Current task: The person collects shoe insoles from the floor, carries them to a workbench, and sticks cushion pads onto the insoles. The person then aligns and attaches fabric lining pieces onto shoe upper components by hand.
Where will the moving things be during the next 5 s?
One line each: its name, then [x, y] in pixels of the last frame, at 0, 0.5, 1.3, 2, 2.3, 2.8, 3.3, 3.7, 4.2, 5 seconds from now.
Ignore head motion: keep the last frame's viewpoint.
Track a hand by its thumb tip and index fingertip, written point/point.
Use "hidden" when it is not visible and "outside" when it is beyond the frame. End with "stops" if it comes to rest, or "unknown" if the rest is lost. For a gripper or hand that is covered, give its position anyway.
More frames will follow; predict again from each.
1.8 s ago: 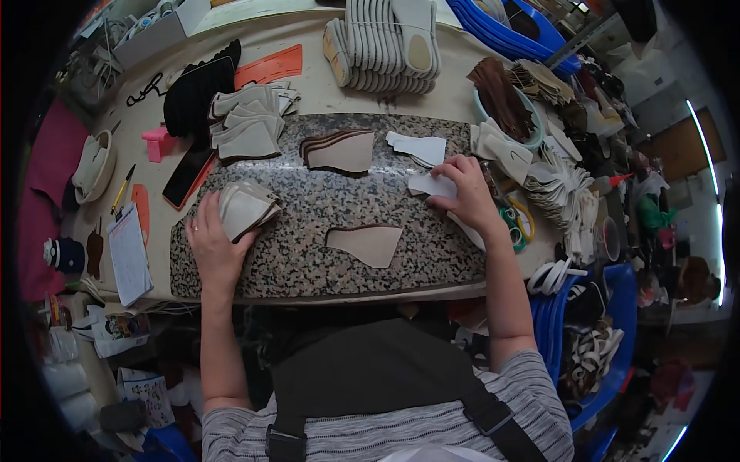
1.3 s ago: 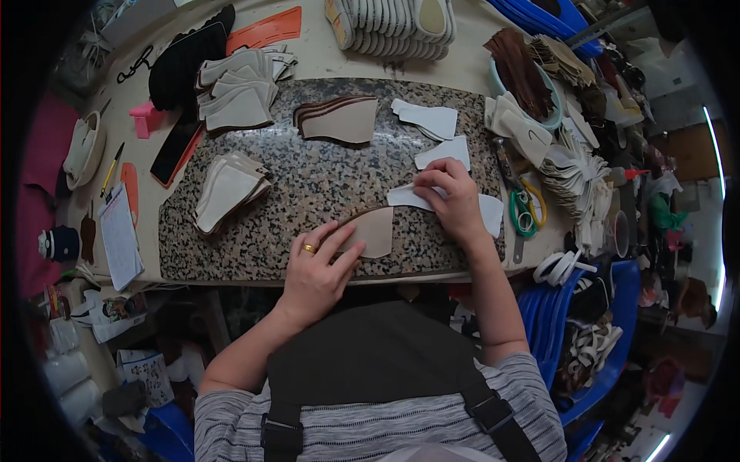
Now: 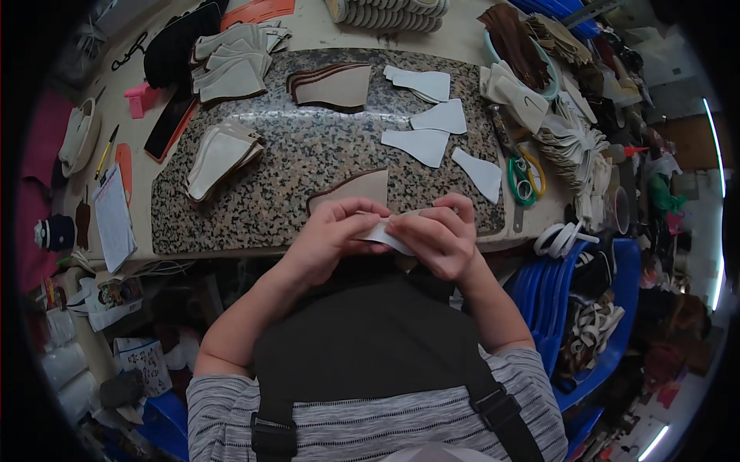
brown leather shoe piece with tan back: [356, 191] [356, 191] [356, 191] [356, 191] [356, 191] [358, 196] [236, 156] [221, 153] [212, 158] [212, 158]
brown leather shoe piece with tan back: [338, 88] [338, 88] [338, 88] [338, 88] [338, 88] [338, 88] [338, 88] [338, 88] [338, 88] [369, 212]
white fabric lining piece: [387, 234] [354, 203] [358, 203] [357, 200] [358, 199] [359, 197] [237, 157] [222, 153] [212, 158] [212, 158]
white fabric lining piece: [420, 144] [420, 144] [420, 144] [420, 144] [420, 144] [388, 151] [409, 160] stops
white fabric lining piece: [442, 118] [442, 118] [442, 118] [442, 118] [442, 118] [442, 118] [431, 126] [483, 129] [491, 130] [491, 130]
left hand: [380, 215]/[388, 211] [330, 199]/[335, 201] [314, 238]/[312, 222] [327, 232]/[327, 207] [378, 233]/[374, 181] [346, 211]/[339, 180] [229, 176]/[223, 150] [205, 167]/[188, 142] [309, 131]/[297, 87] [348, 230]/[351, 221]
right hand: [406, 236]/[400, 225] [430, 285]/[431, 266] [364, 196]/[370, 184] [378, 189]/[396, 177] [425, 126]/[442, 123] [382, 164]/[383, 139] [427, 134]/[428, 117] [471, 118]/[473, 113] [405, 174]/[405, 150] [416, 161]/[419, 143]

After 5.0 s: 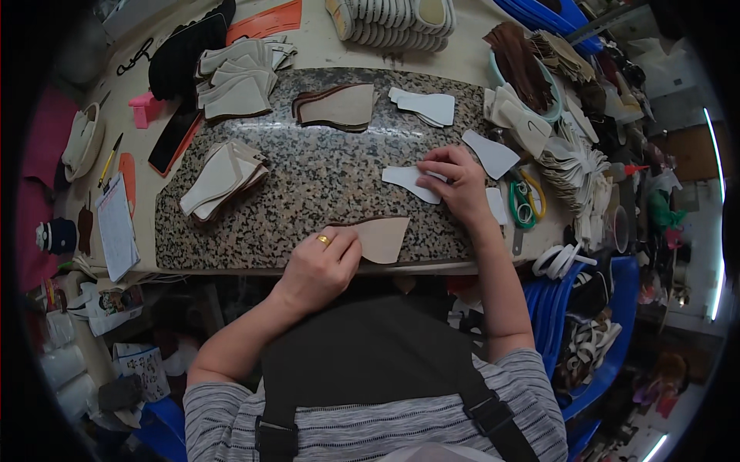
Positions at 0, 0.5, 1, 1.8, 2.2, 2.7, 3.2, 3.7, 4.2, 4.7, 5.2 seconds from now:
brown leather shoe piece with tan back: [372, 239] [385, 230] [379, 234] stops
white fabric lining piece: [414, 181] [412, 183] [419, 178] [419, 175] [420, 177] [424, 229] [392, 272] [398, 260] [391, 292] [376, 235] [378, 234]
white backing paper: hidden hidden hidden hidden hidden hidden hidden [378, 287] [437, 313] hidden hidden
left hand: [351, 252]/[354, 244] [386, 236]/[388, 197] [406, 179]/[411, 160] [406, 182]/[401, 167] [409, 184]/[421, 152] [405, 219]/[407, 190] [401, 245]/[401, 253] [385, 258]/[391, 257] [380, 294]/[384, 281] [333, 272]/[337, 256] [335, 269]/[345, 246]
right hand: [419, 184]/[422, 167] [419, 182]/[425, 171] [419, 167]/[429, 160] [437, 176]/[426, 161] [440, 168]/[438, 166] [436, 214]/[437, 208] [422, 273]/[414, 262] [416, 302]/[416, 295] [401, 285]/[400, 270] [393, 226]/[396, 213] [399, 227]/[408, 213]

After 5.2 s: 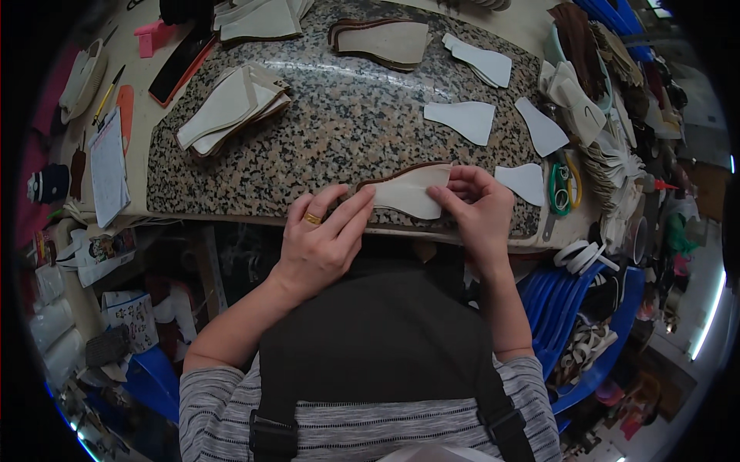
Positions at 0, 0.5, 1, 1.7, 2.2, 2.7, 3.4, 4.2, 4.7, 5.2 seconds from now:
brown leather shoe piece with tan back: [407, 192] [407, 192] [412, 194] [418, 196] [248, 96] [227, 94] stops
brown leather shoe piece with tan back: [386, 42] [386, 42] [383, 45] [387, 58] [387, 177] [401, 175] stops
white fabric lining piece: [409, 192] [411, 192] [415, 193] [421, 195] [249, 97] [227, 94] stops
white fabric lining piece: [462, 120] [462, 120] [462, 120] [462, 120] [462, 120] [457, 122] [477, 121] [467, 193] [460, 200] [445, 205]
white backing paper: hidden hidden hidden hidden hidden hidden hidden [438, 222] [475, 283] hidden
left hand: [353, 226]/[369, 201] [374, 231]/[378, 200] [421, 238]/[446, 187] [391, 225]/[407, 206] [200, 139]/[209, 115] [377, 196]/[390, 164] [443, 133]/[466, 108] [447, 175]/[456, 187] [442, 201]/[443, 192] [434, 185]/[425, 178]
right hand: [432, 187]/[443, 174] [455, 177]/[476, 164] [402, 46]/[403, 25] [410, 64]/[417, 48] [407, 170]/[408, 146] [464, 126]/[462, 106] [500, 126]/[511, 123] [475, 232]/[477, 223] [470, 207]/[492, 174] [463, 203]/[473, 202]

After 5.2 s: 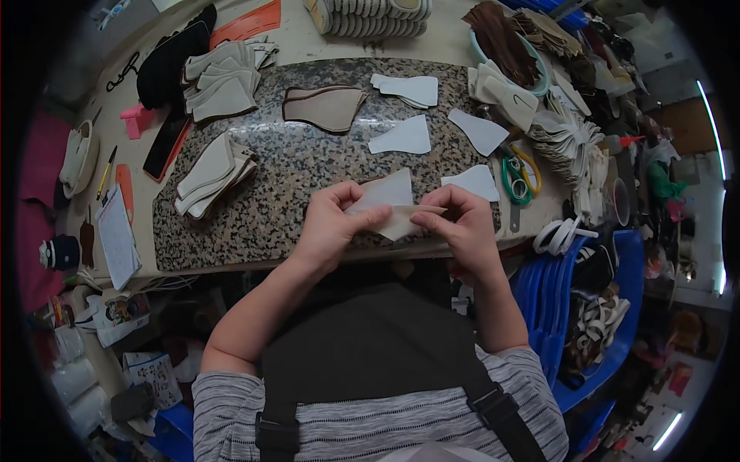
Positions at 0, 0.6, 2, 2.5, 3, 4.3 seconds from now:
white fabric lining piece: [397, 222] [439, 212] [349, 209] [347, 207] [208, 175] [208, 175]
white fabric lining piece: [385, 192] [412, 139] stops
left hand: [384, 207]/[378, 203] [392, 116]/[393, 95] [314, 243]/[314, 231] [319, 244]/[322, 221] [336, 239]/[335, 214] [296, 201]/[300, 190]
right hand: [415, 216]/[425, 214] [445, 212]/[452, 204] [377, 205]/[381, 195] [382, 206]/[390, 199] [392, 200]/[404, 183] [429, 141]/[430, 131]

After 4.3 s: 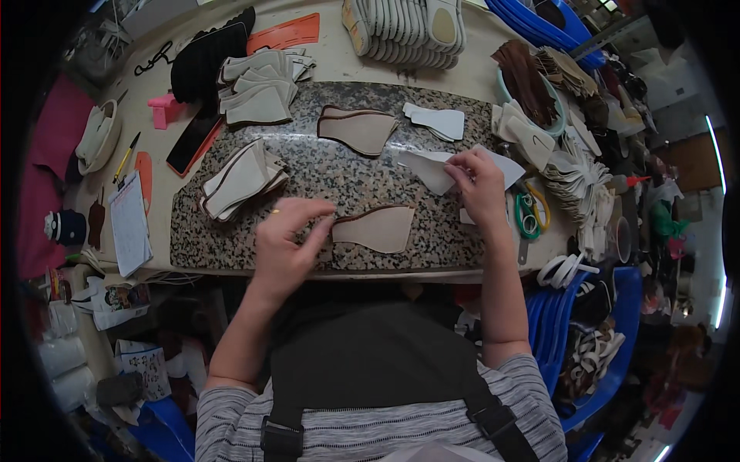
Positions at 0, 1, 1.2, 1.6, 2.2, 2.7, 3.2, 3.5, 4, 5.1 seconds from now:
brown leather shoe piece with tan back: [376, 229] [376, 229] [376, 229] [376, 229] [376, 229] [376, 229] [378, 228] [372, 215] [247, 180] [246, 180]
white fabric lining piece: [431, 170] [479, 204] [441, 227] [370, 232] [371, 231] [366, 232] [377, 228] [371, 215] [247, 180] [246, 180]
white fabric lining piece: [434, 156] [434, 156] [434, 156] [434, 156] [434, 156] [434, 156] [429, 166] [431, 172] [431, 186] [381, 228]
white backing paper: hidden [458, 284] [436, 309] [418, 290] stops
left hand: [323, 218]/[329, 207] [443, 301]/[454, 282] [422, 308]/[432, 291] [333, 262]/[333, 247] [337, 260]/[338, 235] [340, 256]/[341, 234] [349, 236]/[345, 217] [336, 236]/[330, 231] [211, 190]/[198, 180] [371, 220]/[383, 225]
right hand: [449, 172]/[450, 162] [490, 201]/[494, 200] [451, 219]/[456, 210] [372, 227]/[381, 208] [385, 225]/[399, 210] [381, 247]/[391, 207] [440, 171]/[441, 149] [437, 166]/[442, 155] [434, 184]/[441, 184] [392, 236]/[392, 227]

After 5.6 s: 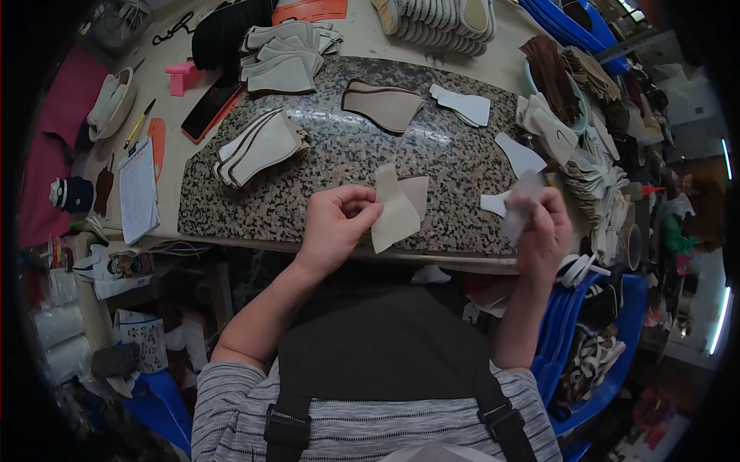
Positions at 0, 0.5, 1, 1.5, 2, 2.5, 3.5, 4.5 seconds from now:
brown leather shoe piece with tan back: [408, 194] [408, 194] [408, 194] [408, 194] [408, 194] [408, 194] [371, 220] [394, 262]
white fabric lining piece: [393, 213] [402, 236] [422, 215] [387, 205] [389, 202] [393, 201] hidden hidden
left hand: [382, 207]/[382, 201] [411, 238]/[408, 234] [301, 284]/[296, 266] [347, 247]/[346, 226] [363, 249]/[359, 217] [367, 239]/[367, 200] [347, 197]/[360, 203] [375, 225]/[378, 219]
right hand: [532, 203]/[530, 202] [407, 251]/[413, 226] [428, 205]/[429, 200] [386, 199]/[387, 187] [399, 200]/[404, 181] [417, 189]/[435, 166] [381, 256]/[385, 254] [393, 203]/[388, 213]

